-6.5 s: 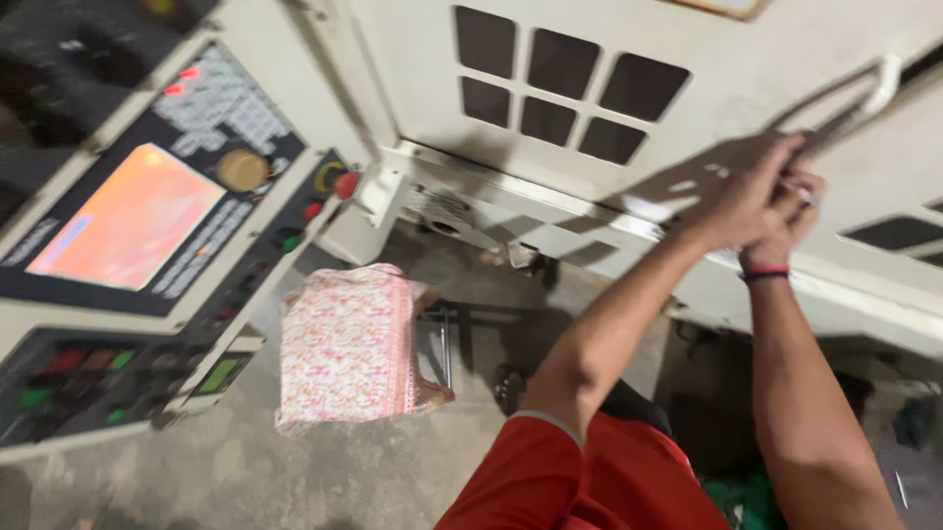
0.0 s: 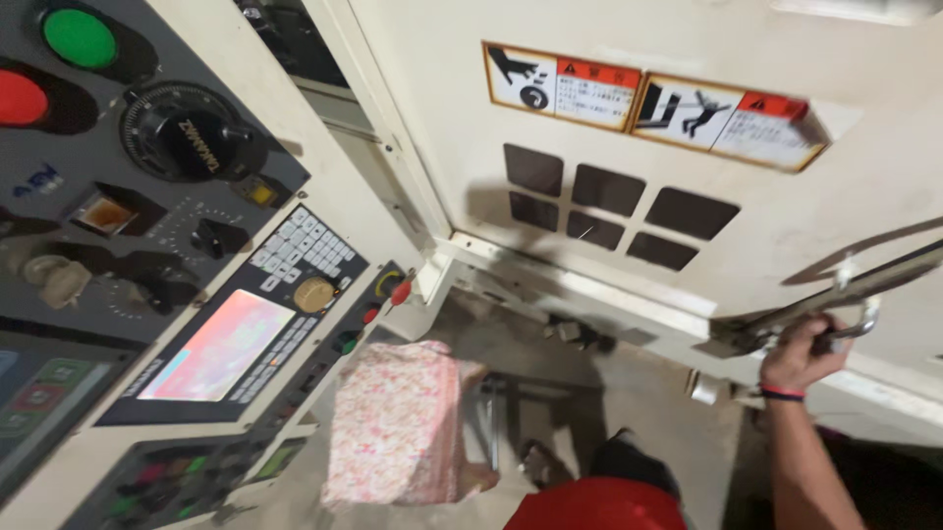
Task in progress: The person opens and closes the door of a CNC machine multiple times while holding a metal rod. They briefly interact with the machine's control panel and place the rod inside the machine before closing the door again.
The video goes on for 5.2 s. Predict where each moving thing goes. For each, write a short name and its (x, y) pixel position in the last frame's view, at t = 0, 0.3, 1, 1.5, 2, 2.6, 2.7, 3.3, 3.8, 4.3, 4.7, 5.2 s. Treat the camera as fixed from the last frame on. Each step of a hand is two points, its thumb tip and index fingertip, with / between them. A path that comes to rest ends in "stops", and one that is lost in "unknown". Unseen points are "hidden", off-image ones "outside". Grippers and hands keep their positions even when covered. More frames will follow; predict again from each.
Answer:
short metal rod: (825, 342) (822, 343) (812, 347) hidden hidden hidden hidden hidden (810, 344) (805, 344) hidden hidden
left hand: (428, 522)/(422, 506) (451, 498)/(445, 484) (599, 413)/(591, 391) (934, 316)/(904, 267) (907, 303)/(893, 273) (913, 326)/(902, 285) (917, 323)/(900, 287) (899, 313)/(862, 300) (901, 305)/(852, 297) (906, 304)/(866, 287) (915, 319)/(887, 291) (917, 321)/(879, 305)
right hand: (819, 317)/(815, 317) (818, 317)/(817, 317) (809, 324)/(809, 316) (819, 317)/(803, 298) (777, 337)/(791, 294) (792, 345)/(809, 311) (793, 343)/(806, 309) (784, 328)/(789, 303) (786, 327)/(793, 296) (784, 320)/(787, 297) (790, 342)/(801, 307) (794, 342)/(801, 306)

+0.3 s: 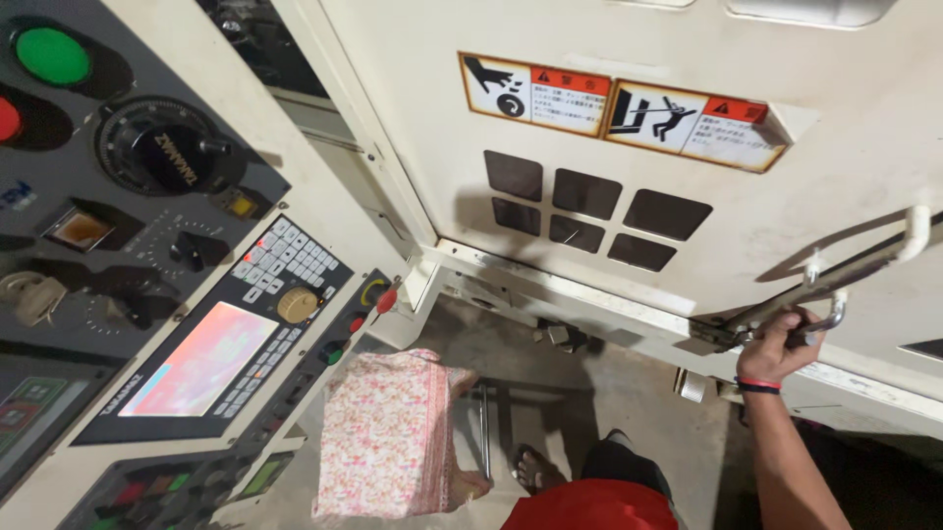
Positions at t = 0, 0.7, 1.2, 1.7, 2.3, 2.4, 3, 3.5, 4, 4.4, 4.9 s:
left hand: (443, 506)/(437, 493) (587, 414)/(578, 393) (895, 307)/(865, 260) (872, 295)/(858, 267) (877, 316)/(866, 278) (881, 314)/(864, 280) (865, 305)/(830, 294) (866, 297)/(821, 291) (870, 296)/(833, 281) (879, 310)/(853, 285) (881, 312)/(846, 298)
right hand: (792, 312)/(792, 312) (784, 319)/(784, 311) (794, 312)/(778, 294) (754, 332)/(766, 290) (769, 339)/(784, 307) (769, 338)/(781, 304) (762, 324)/(765, 300) (763, 323)/(768, 292) (761, 315)/(763, 294) (767, 337)/(776, 303) (771, 337)/(776, 302)

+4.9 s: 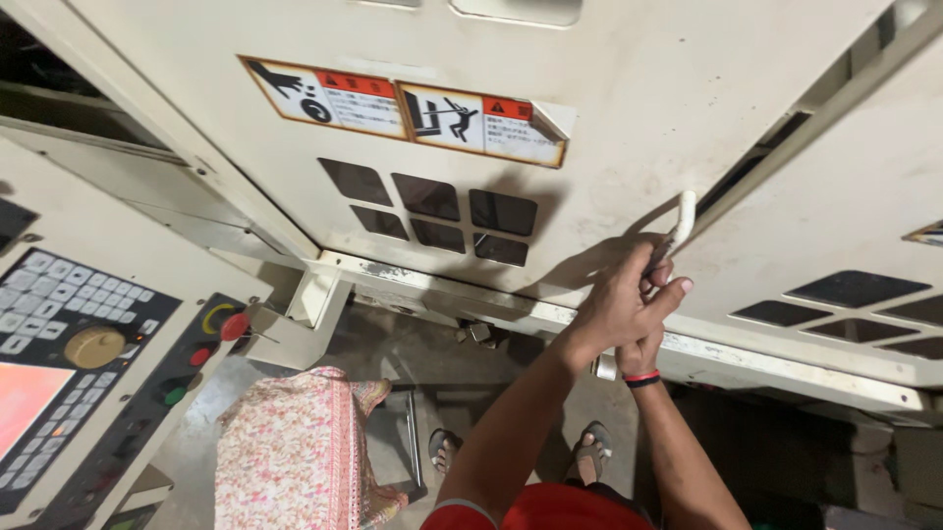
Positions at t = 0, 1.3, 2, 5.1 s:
left hand: (686, 285)/(661, 274) (655, 291)/(639, 277) (680, 263)/(664, 255) outside
right hand: (625, 316)/(630, 282) (625, 282)/(634, 266) (631, 284)/(641, 267) unknown

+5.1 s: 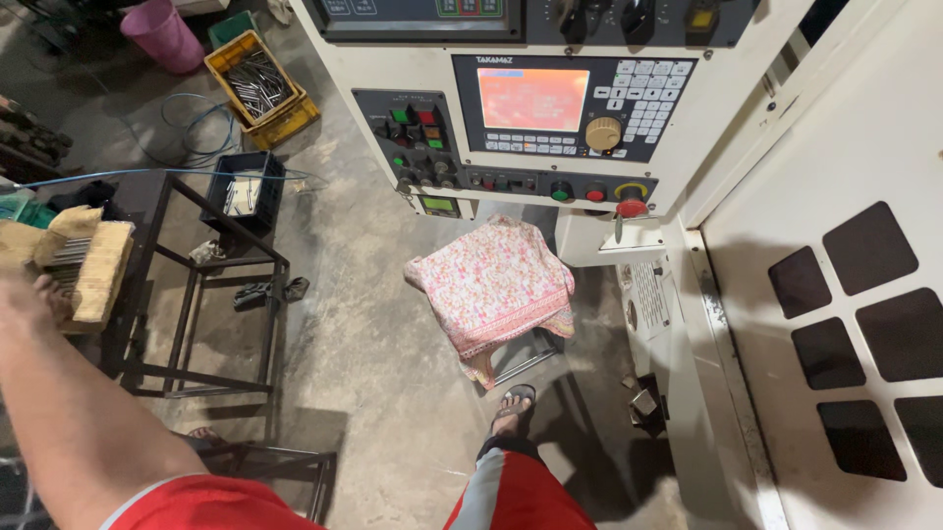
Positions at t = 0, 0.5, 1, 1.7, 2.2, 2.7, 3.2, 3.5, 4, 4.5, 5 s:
left hand: (63, 270)/(32, 274) (75, 257)/(54, 269) (583, 457)/(592, 443) outside outside outside outside outside outside outside outside

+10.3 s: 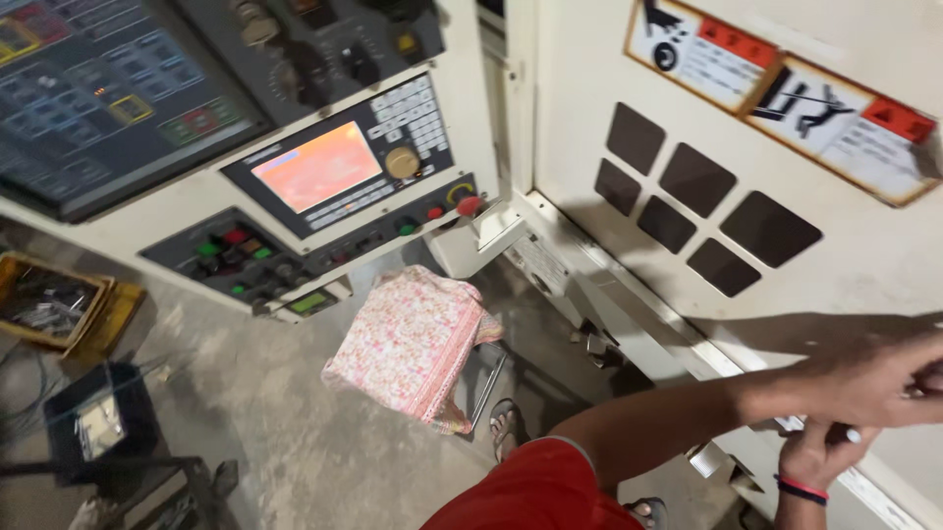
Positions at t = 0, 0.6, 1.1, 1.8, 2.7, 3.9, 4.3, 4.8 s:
left sliding machine door with white handle: (781, 169) (781, 169) (781, 169) (781, 169) (772, 184) (594, 158) (560, 136) (545, 108)
short metal rod: (843, 434) (848, 432) (849, 432) (835, 452) (859, 465) outside outside (669, 367)
left hand: outside/(916, 379) outside/(933, 375) outside/(935, 376) outside outside (694, 188)/(684, 180) (643, 151)/(633, 134) (606, 121)/(598, 110)
right hand: (820, 407)/(854, 395) (825, 407)/(851, 397) (824, 406)/(854, 395) (821, 417)/(859, 403) (840, 433)/(842, 431) outside outside (654, 354)/(653, 351)

